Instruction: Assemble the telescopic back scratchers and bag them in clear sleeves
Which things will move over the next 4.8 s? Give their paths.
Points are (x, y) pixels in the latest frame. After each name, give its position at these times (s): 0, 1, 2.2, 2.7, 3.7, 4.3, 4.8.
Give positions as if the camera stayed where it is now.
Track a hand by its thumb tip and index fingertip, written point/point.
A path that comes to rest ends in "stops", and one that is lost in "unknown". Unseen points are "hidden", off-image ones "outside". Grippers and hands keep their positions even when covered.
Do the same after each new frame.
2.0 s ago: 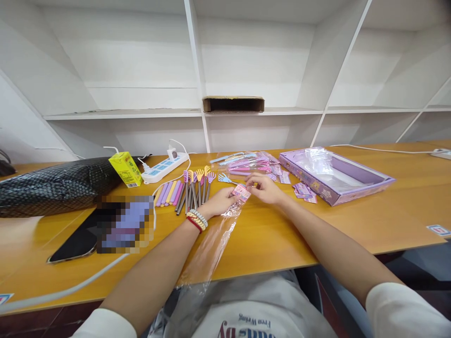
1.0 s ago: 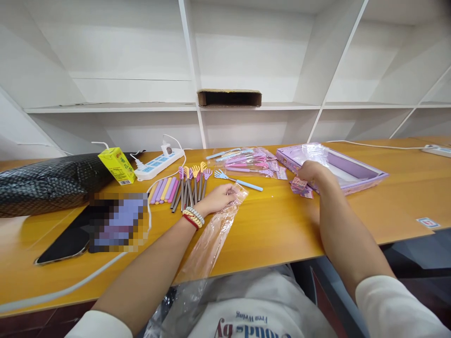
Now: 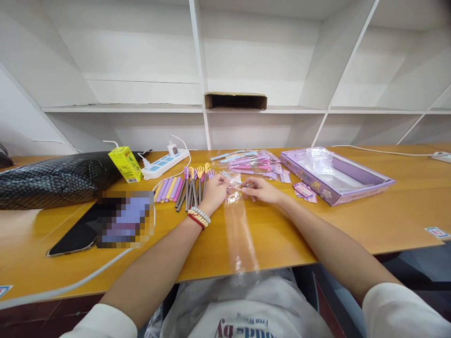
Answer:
empty clear plastic sleeve: (240, 225) (224, 179) (320, 162) (320, 160) hidden hidden hidden
telescopic back scratcher with blue claw: (233, 180) (233, 180) (233, 180) (233, 180) (238, 189) stops
light blue handle grip: (253, 188) (253, 188) (253, 188) (253, 188) (253, 205) stops
left hand: (230, 180)/(228, 184) (217, 167)/(208, 160) (234, 189)/(239, 187) (234, 191)/(237, 191) (238, 197)/(242, 200) stops
right hand: (242, 191)/(243, 190) (241, 202)/(236, 174) (316, 168)/(326, 168) (251, 183)/(252, 177) (245, 202)/(242, 191) stops

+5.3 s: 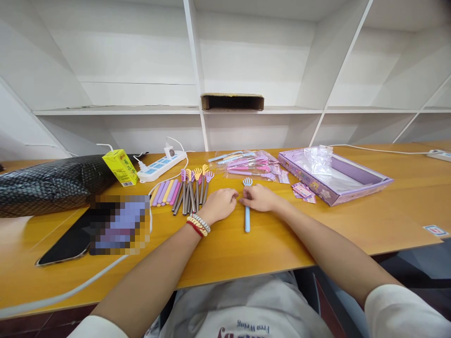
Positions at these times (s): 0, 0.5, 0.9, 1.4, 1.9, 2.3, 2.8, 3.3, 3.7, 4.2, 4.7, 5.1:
telescopic back scratcher with blue claw: (247, 195) (252, 194) (254, 179) (250, 177) (255, 159) (262, 159) (230, 163) (231, 166) (242, 163) (241, 171) (240, 179) (236, 177)
light blue handle grip: (247, 219) (252, 218) (243, 193) (236, 185) (195, 172) (165, 174) (127, 175) (142, 177) (180, 168) (208, 175) (223, 181) (218, 178)
left hand: (234, 197)/(238, 198) (252, 207)/(240, 206) (245, 198)/(240, 202) (240, 186)/(234, 187) (198, 166)/(191, 178) (149, 170)/(151, 175) (132, 171)/(137, 176) (128, 172)/(127, 172) (169, 162)/(168, 165) (203, 166)/(197, 177) (220, 172)/(213, 182) (212, 171)/(209, 182)
right hand: (242, 200)/(247, 200) (250, 192)/(255, 195) (248, 178)/(253, 187) (262, 163)/(263, 176) (318, 137)/(314, 153) (390, 139)/(373, 152) (332, 146)/(329, 146) (359, 143)/(323, 142) (351, 145)/(320, 146) (276, 155)/(268, 161) (254, 172)/(247, 175) (250, 173)/(248, 173)

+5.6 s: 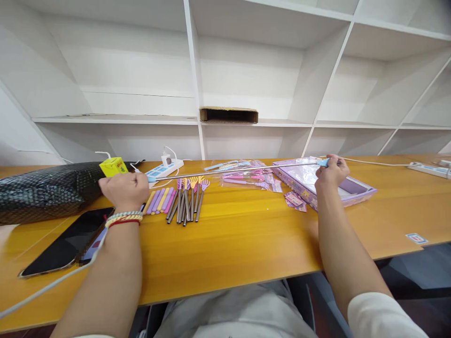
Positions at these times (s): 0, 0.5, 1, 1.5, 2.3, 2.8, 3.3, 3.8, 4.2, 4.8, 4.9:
telescopic back scratcher with blue claw: (236, 171) (234, 172) (231, 175) (233, 186) (237, 187) (239, 184) (237, 178) (249, 179) (242, 188) (239, 191) (241, 187)
light blue handle grip: hidden hidden hidden (217, 189) (222, 188) (213, 187) (183, 183) (193, 186) (204, 188) (220, 192) (214, 191)
left hand: (139, 175)/(141, 183) (132, 174)/(134, 183) (173, 172)/(170, 182) (212, 180)/(204, 189) (221, 188)/(217, 192) (218, 183)/(209, 193) (182, 176)/(179, 186) (191, 178)/(187, 189) (212, 182)/(204, 196) (220, 184)/(211, 199) (215, 181)/(206, 196)
right hand: (335, 156)/(330, 157) (348, 157)/(316, 158) (297, 159)/(278, 165) (250, 180)/(242, 182) (250, 182)/(250, 189) (255, 176)/(257, 179) (284, 166)/(289, 174) (295, 164)/(300, 171) unknown

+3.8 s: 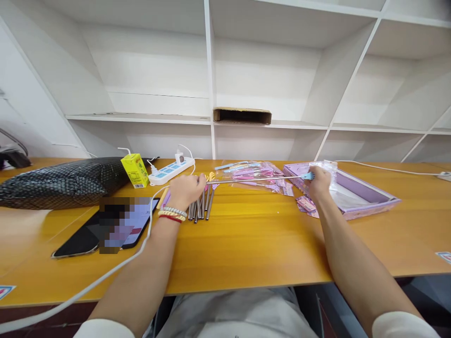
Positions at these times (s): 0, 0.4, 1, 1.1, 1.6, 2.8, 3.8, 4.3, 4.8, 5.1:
telescopic back scratcher with blue claw: (259, 179) (252, 188) (249, 191) (252, 187) (261, 151) (292, 172) (333, 169) (285, 179) (269, 188) (267, 188)
light blue handle grip: (204, 183) (214, 186) (230, 191) (225, 189) (239, 186) (255, 204) (240, 202) (211, 177) (179, 191) (163, 198)
left hand: (202, 175)/(197, 186) (223, 180)/(214, 194) (231, 183)/(221, 197) (226, 180)/(216, 194) (243, 188)/(240, 194) (268, 209)/(259, 214) (256, 206)/(239, 212) (213, 178)/(212, 183) (177, 185)/(172, 187) (170, 185)/(166, 188)

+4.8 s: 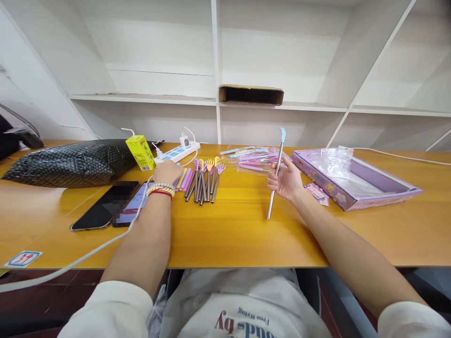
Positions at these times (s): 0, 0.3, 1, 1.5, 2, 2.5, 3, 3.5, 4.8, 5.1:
telescopic back scratcher with blue claw: (277, 173) (275, 173) (274, 172) (277, 169) (276, 164) (268, 176) (261, 177) (257, 175) (212, 166) (210, 180)
light blue handle grip: (184, 174) (168, 180) stops
left hand: (182, 168)/(177, 171) (175, 169)/(171, 171) (173, 170)/(169, 172) (257, 182)/(251, 187) (241, 177)/(237, 181) (244, 181)/(237, 184) (247, 180)/(239, 182) (239, 178)/(240, 172) (227, 177)/(220, 174) (251, 197)/(245, 190)
right hand: (284, 155)/(275, 168) (281, 156)/(272, 168) (280, 157)/(272, 168) (299, 152)/(282, 165) (339, 150)/(310, 151) (327, 148)/(298, 148) (306, 151)/(283, 148) (287, 153)/(271, 162) (262, 176)/(261, 180) (261, 183)/(263, 184)

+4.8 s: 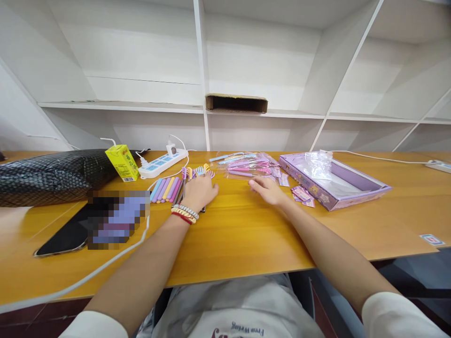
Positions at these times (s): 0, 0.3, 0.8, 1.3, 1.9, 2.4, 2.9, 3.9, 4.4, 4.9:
telescopic back scratcher with blue claw: (200, 175) (199, 189) stops
pink-purple back scratcher in clear sleeve: (251, 174) (251, 174) (251, 174) (251, 175) (251, 182) (251, 184) (251, 186) (249, 187) (251, 187) (255, 176)
left hand: (216, 185)/(209, 182) (241, 204)/(235, 198) (240, 205)/(236, 197) (240, 206)/(236, 198) (241, 205)/(237, 196) (240, 200)/(235, 191) (227, 190)/(228, 188) (234, 192)/(231, 198) (233, 195)/(232, 197) (236, 196)/(236, 198)
right hand: (251, 182)/(250, 187) (250, 189)/(253, 190) (254, 188)/(256, 182) (254, 188)/(256, 177) (265, 188)/(257, 183) (267, 189)/(258, 184) (265, 189)/(257, 182) (257, 189)/(253, 186) (257, 188)/(253, 187) (261, 177)/(255, 176)

